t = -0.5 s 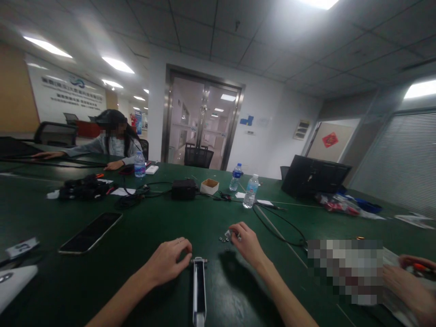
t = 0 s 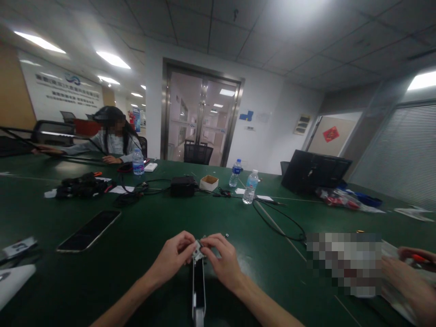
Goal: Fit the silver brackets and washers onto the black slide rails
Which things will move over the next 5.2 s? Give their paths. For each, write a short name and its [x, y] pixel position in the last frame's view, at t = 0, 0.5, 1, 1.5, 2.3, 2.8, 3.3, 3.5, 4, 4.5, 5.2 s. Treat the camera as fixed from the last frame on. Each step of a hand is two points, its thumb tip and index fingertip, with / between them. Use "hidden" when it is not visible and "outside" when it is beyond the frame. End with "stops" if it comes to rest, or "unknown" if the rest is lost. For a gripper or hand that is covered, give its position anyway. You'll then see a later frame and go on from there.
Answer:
black and silver slide rail: [198, 289] [198, 289] [198, 291] [198, 290] [195, 291] [195, 291] [195, 291] [194, 294] stops
silver bracket: [197, 249] [174, 257] [179, 264] [179, 266] [180, 267] [180, 267] [175, 265] [172, 268] [172, 271] stops
silver bracket: [200, 255] [212, 262] hidden hidden [210, 264] [209, 264] [209, 265] hidden hidden hidden hidden
left hand: [200, 245]/[196, 248] [179, 246]/[179, 247] [182, 253]/[183, 255] [181, 256]/[183, 256] [183, 257]/[184, 258] [182, 257]/[184, 259] [178, 255]/[179, 258] [177, 257]/[177, 260] [177, 261]/[177, 263] [176, 268]/[176, 267] [179, 265]/[177, 267]
right hand: [204, 248]/[199, 246] [215, 255]/[208, 247] [212, 253]/[205, 249] [211, 253]/[207, 248] [210, 258]/[207, 247] [207, 255]/[205, 254] [206, 257]/[203, 258] [203, 260]/[201, 260] [202, 261]/[200, 260] [201, 261]/[200, 261] [207, 263]/[201, 258]

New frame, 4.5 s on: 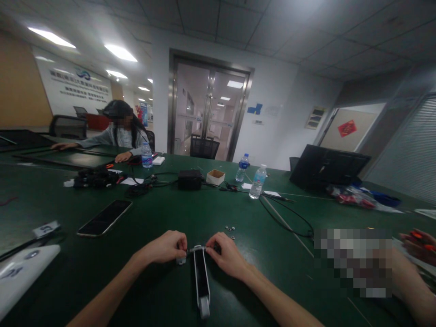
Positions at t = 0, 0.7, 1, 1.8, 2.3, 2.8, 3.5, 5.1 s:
silver bracket: [181, 259] [184, 257] [184, 258] [190, 257] stops
left hand: [185, 254]/[185, 254] [187, 252]/[185, 254] [188, 252]/[186, 254] [193, 250]/[192, 252] stops
right hand: [208, 249]/[208, 250] [214, 251]/[209, 247] [208, 253]/[207, 248] [219, 244]/[215, 241] [237, 231]/[234, 227] [237, 229]/[233, 228] [229, 239]/[226, 241] [217, 252]/[215, 252]

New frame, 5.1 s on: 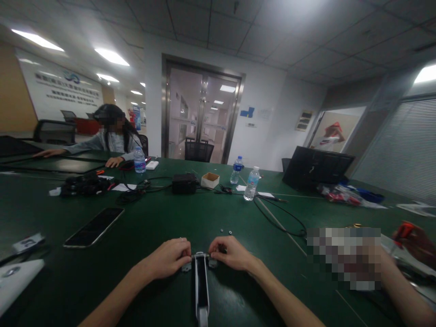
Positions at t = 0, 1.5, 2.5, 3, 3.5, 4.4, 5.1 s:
small metal washer: hidden [226, 241] [226, 241] [226, 241] [225, 240] [198, 245] [196, 246]
left hand: [190, 259]/[187, 262] [189, 260]/[189, 261] [191, 259]/[190, 261] [190, 259]/[189, 261] [189, 259]/[188, 259] [195, 250]/[195, 249] [194, 249]/[197, 244]

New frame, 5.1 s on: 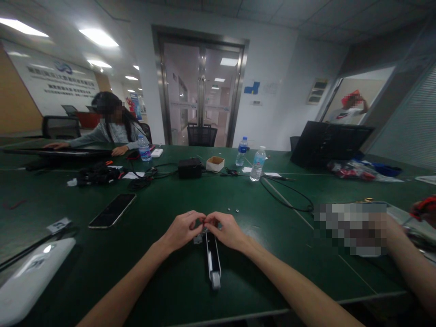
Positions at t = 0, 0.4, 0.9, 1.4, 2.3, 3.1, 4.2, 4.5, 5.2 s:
small metal washer: [204, 223] [198, 230] [202, 232] hidden hidden hidden hidden hidden hidden
left hand: [203, 226]/[205, 221] [199, 232]/[200, 230] [202, 233]/[202, 233] [203, 231]/[203, 229] stops
right hand: [206, 226]/[205, 225] [220, 222]/[218, 223] [222, 234]/[222, 233] [233, 211]/[230, 205] [220, 223]/[219, 223] [218, 228]/[218, 228] [215, 228]/[215, 228] [217, 231]/[216, 228] [216, 226]/[216, 228]

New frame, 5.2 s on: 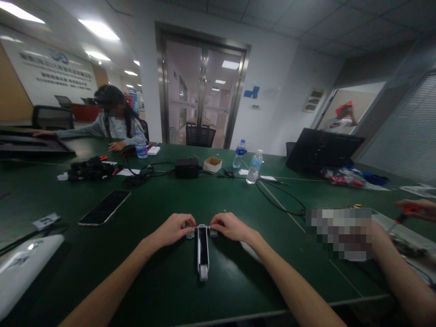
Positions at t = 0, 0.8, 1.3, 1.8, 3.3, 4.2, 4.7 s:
small metal nut: hidden hidden hidden hidden hidden [223, 215] [199, 226]
right hand: [212, 226]/[211, 229] [212, 228]/[213, 228] [213, 229]/[213, 227] [212, 229]/[213, 228] [213, 229]/[212, 228] [224, 214]/[223, 214] [201, 228]/[204, 229]

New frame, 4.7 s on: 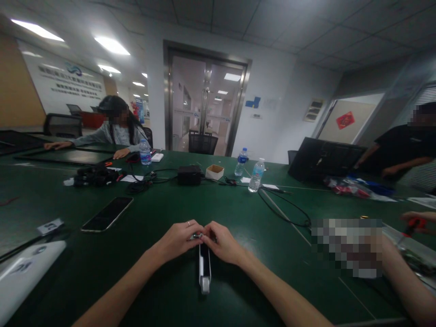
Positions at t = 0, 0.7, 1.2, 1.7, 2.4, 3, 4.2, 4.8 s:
small metal nut: [204, 235] [205, 233] [212, 237] stops
left hand: [201, 240]/[203, 236] [196, 235]/[201, 232] [193, 241]/[194, 241] [193, 239]/[193, 239] [194, 240]/[193, 239] [194, 240]/[195, 236] stops
right hand: [203, 238]/[206, 238] [205, 238]/[206, 237] [215, 239]/[213, 238] stops

